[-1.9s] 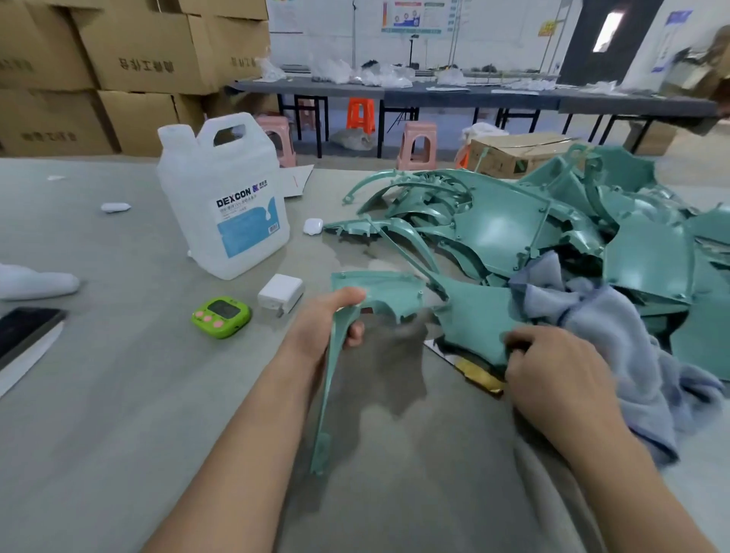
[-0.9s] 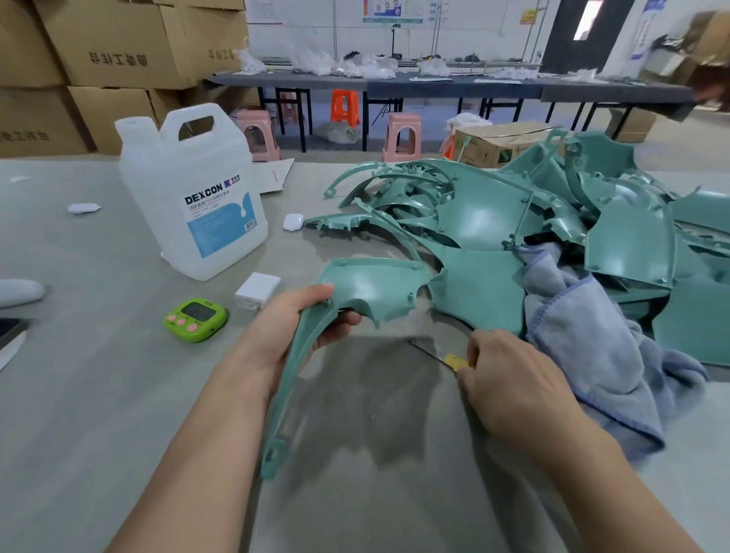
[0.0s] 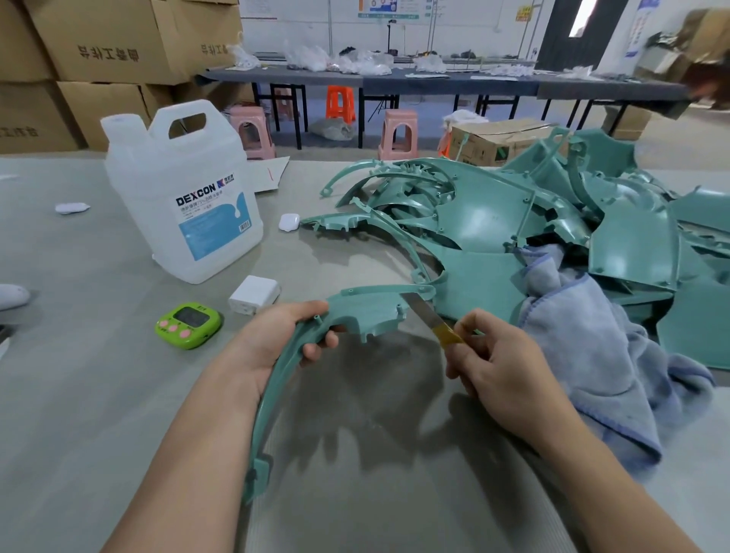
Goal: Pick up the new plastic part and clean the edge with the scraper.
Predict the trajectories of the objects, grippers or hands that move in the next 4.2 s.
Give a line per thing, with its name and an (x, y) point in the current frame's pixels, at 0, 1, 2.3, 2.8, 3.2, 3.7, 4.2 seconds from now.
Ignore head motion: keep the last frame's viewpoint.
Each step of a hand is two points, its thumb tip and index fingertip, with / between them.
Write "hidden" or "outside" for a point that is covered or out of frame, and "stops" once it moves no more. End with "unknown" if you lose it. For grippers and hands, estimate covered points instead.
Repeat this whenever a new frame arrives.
green curved plastic part: (348, 308) (347, 309) (349, 313) (355, 312) (345, 233) (391, 231) (403, 317)
yellow-handled scraper: (440, 328) (440, 318) (463, 301) (485, 303) (495, 292) (508, 286) (462, 309)
left hand: (328, 307)/(339, 318) (330, 310)/(342, 324) (326, 311)/(333, 323) (330, 312)/(333, 327) (306, 246)/(316, 258) (350, 257)/(361, 240) (397, 336)/(396, 298)
right hand: (448, 341)/(456, 350) (445, 330)/(454, 340) (470, 325)/(483, 338) (487, 323)/(497, 331) (496, 317)/(506, 328) (505, 311)/(513, 323) (470, 331)/(480, 340)

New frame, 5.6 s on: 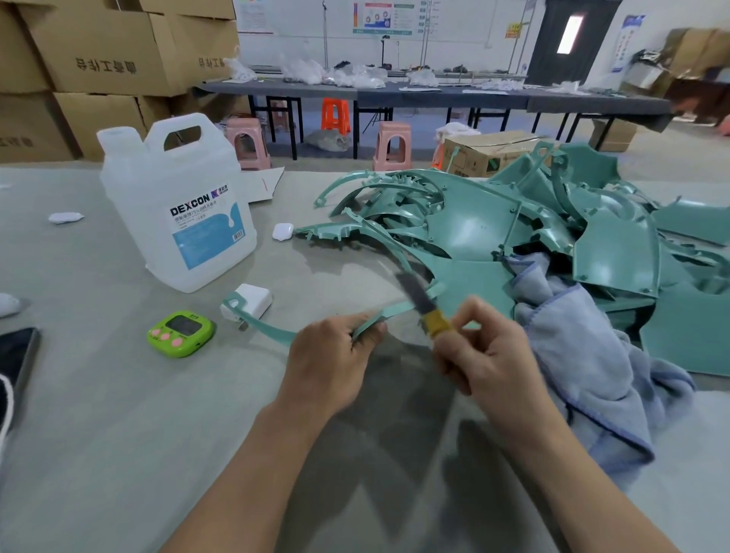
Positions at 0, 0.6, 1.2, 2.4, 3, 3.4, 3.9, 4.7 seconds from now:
green curved plastic part: (379, 317) (384, 313) (378, 311) (407, 348) (401, 303) (371, 333) (340, 331) (327, 342)
yellow-handled scraper: (430, 316) (463, 311) (436, 338) (451, 310) (439, 369) (463, 313) (400, 363) (418, 333)
left hand: (382, 317)/(378, 309) (383, 317)/(379, 313) (375, 314)/(375, 311) (390, 349)/(410, 334) (391, 317)/(318, 284) (342, 307)/(342, 288) (299, 280)/(276, 336) (303, 290)/(291, 336)
right hand: (433, 336)/(450, 345) (464, 327)/(473, 339) (445, 354)/(467, 359) (443, 332)/(444, 332) (422, 354)/(394, 346) (454, 337)/(457, 340) (412, 372)/(418, 379) (423, 358)/(434, 365)

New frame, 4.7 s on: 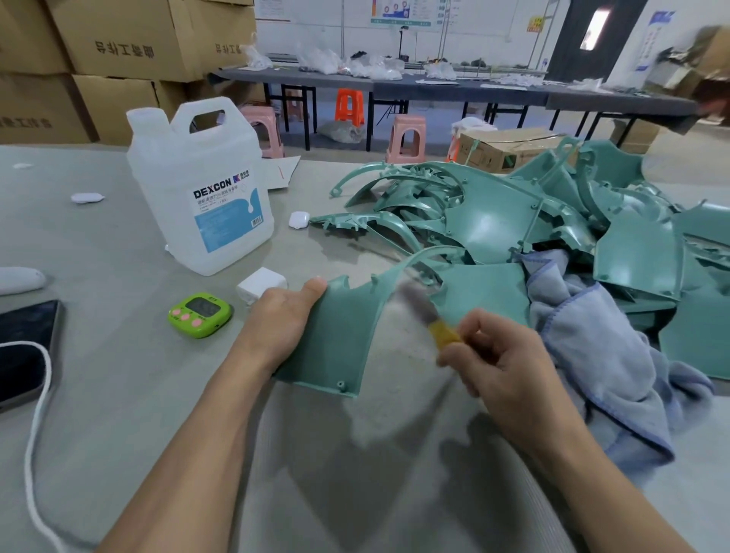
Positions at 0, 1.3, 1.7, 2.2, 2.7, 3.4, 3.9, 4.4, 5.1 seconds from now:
green curved plastic part: (342, 331) (351, 346) (351, 347) (341, 334) (345, 336) (362, 339) (355, 341) (354, 336) (358, 343)
yellow-handled scraper: (436, 325) (458, 309) (447, 321) (459, 308) (418, 337) (442, 318) (427, 334) (441, 319) (426, 326)
left hand: (322, 278)/(307, 323) (336, 286)/(313, 326) (338, 287)/(311, 328) (342, 298)/(335, 342) (344, 295)/(334, 341) (344, 298)/(339, 337) (345, 297)/(340, 339) (341, 297)/(336, 337) (348, 299)/(339, 340)
right hand: (440, 350)/(450, 357) (463, 328)/(479, 343) (455, 338)/(471, 351) (460, 334)/(479, 341) (436, 349)/(454, 365) (447, 337)/(461, 352) (440, 351)/(458, 363) (449, 335)/(467, 351) (437, 340)/(452, 354)

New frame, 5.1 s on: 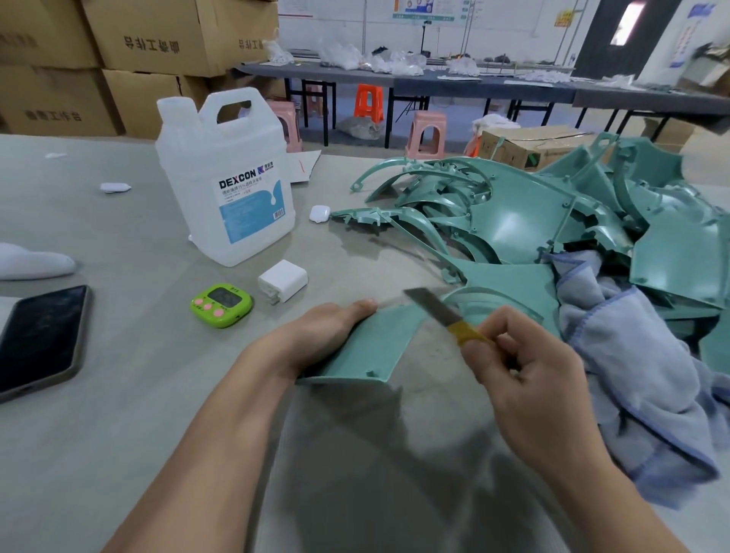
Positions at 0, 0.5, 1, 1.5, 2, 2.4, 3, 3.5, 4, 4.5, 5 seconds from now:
green curved plastic part: (380, 340) (382, 351) (383, 351) (360, 338) (365, 335) (369, 339) (370, 311) (403, 309) (444, 307) (403, 266) (405, 277)
yellow-handled scraper: (454, 324) (519, 305) (523, 302) (541, 291) (472, 324) (507, 291) (512, 294) (610, 269) (598, 269) (542, 276) (460, 284)
left hand: (370, 294)/(360, 335) (370, 293)/(357, 348) (367, 285)/(339, 332) (350, 277)/(340, 314) (350, 273)/(337, 316) (356, 277)/(349, 314) (362, 275)/(358, 319) (397, 357)/(399, 364) (435, 319)/(433, 278) (370, 283)/(378, 266) (384, 289)/(390, 267)
right hand: (465, 340)/(481, 354) (525, 322)/(535, 344) (521, 320)/(531, 345) (532, 318)/(538, 341) (475, 343)/(491, 358) (501, 319)/(515, 341) (505, 318)/(512, 340) (591, 288)/(589, 287) (582, 286)/(584, 294) (544, 302)/(533, 320) (469, 303)/(468, 319)

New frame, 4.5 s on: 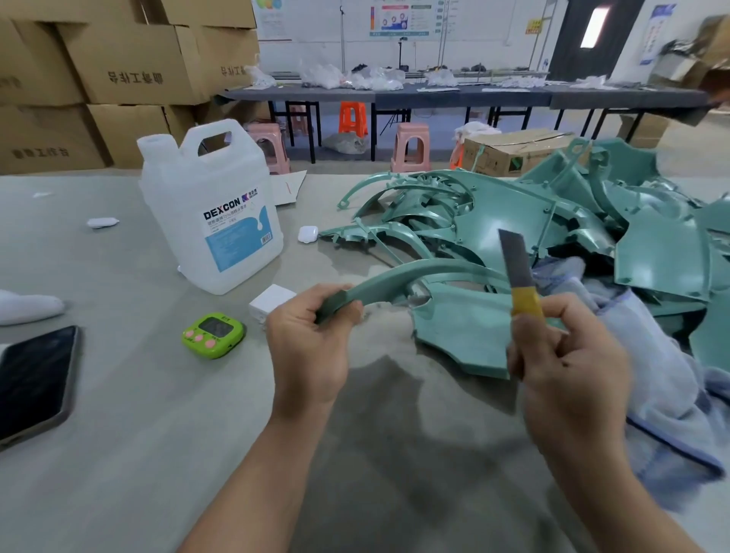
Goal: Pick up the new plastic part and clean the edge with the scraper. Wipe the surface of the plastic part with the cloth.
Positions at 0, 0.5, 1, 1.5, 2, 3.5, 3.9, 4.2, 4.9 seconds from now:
green curved plastic part: (388, 285) (391, 296) (398, 296) (399, 298) (392, 302) (400, 326) (386, 308) (392, 312) (368, 371)
yellow-handled scraper: (522, 287) (443, 301) (480, 292) (487, 294) (455, 301) (444, 400) stops
blue-grey cloth: (650, 376) (650, 376) (650, 376) (650, 376) (650, 376) (650, 376) (585, 336) (592, 329) (470, 329)
left hand: (358, 304)/(363, 287) (372, 309)/(375, 288) (372, 312)/(377, 290) (369, 314)/(378, 294) (366, 317)/(375, 294) (364, 305)/(374, 302) (364, 331)/(382, 301) (376, 338)/(393, 292) (395, 339)/(409, 327)
right hand: (527, 312)/(519, 330) (455, 318)/(455, 334) (484, 306)/(488, 321) (493, 304)/(490, 322) (470, 309)/(464, 323) (444, 340)/(440, 328) (548, 338)/(566, 302) (592, 313)/(576, 288) (368, 307)/(349, 309)

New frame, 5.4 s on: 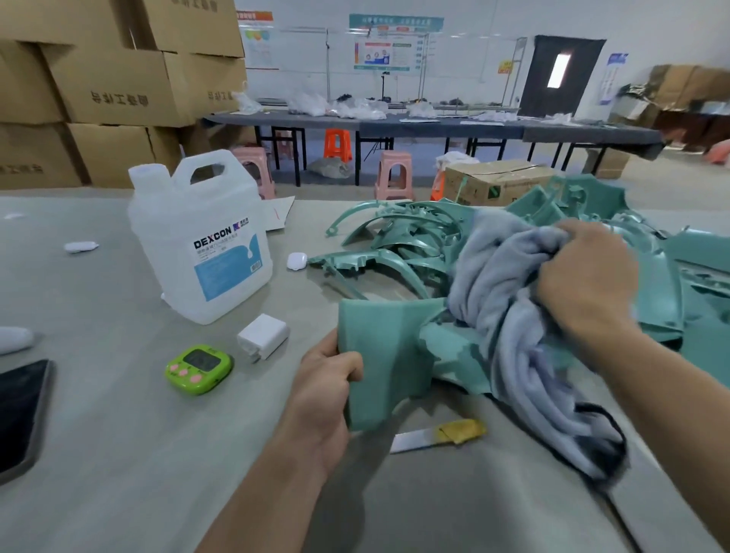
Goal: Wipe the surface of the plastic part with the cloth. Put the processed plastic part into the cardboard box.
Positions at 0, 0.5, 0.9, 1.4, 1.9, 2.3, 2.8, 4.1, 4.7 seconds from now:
green curved plastic part: (390, 348) (354, 359) (312, 360) (282, 323) (440, 339) (452, 340) outside hidden hidden
blue-grey cloth: (516, 331) (523, 348) (516, 362) (530, 370) (596, 352) stops
left hand: (362, 380)/(387, 327) (315, 382)/(335, 341) (264, 373)/(278, 334) (239, 354)/(240, 305) (410, 380)/(425, 329) (435, 357)/(409, 301) (666, 375)/(670, 402) unknown
right hand: (562, 260)/(547, 249) (574, 284)/(559, 269) (561, 313)/(541, 319) (553, 319)/(546, 294) (426, 350)/(403, 328) (431, 365)/(408, 355) outside/(723, 393) outside outside

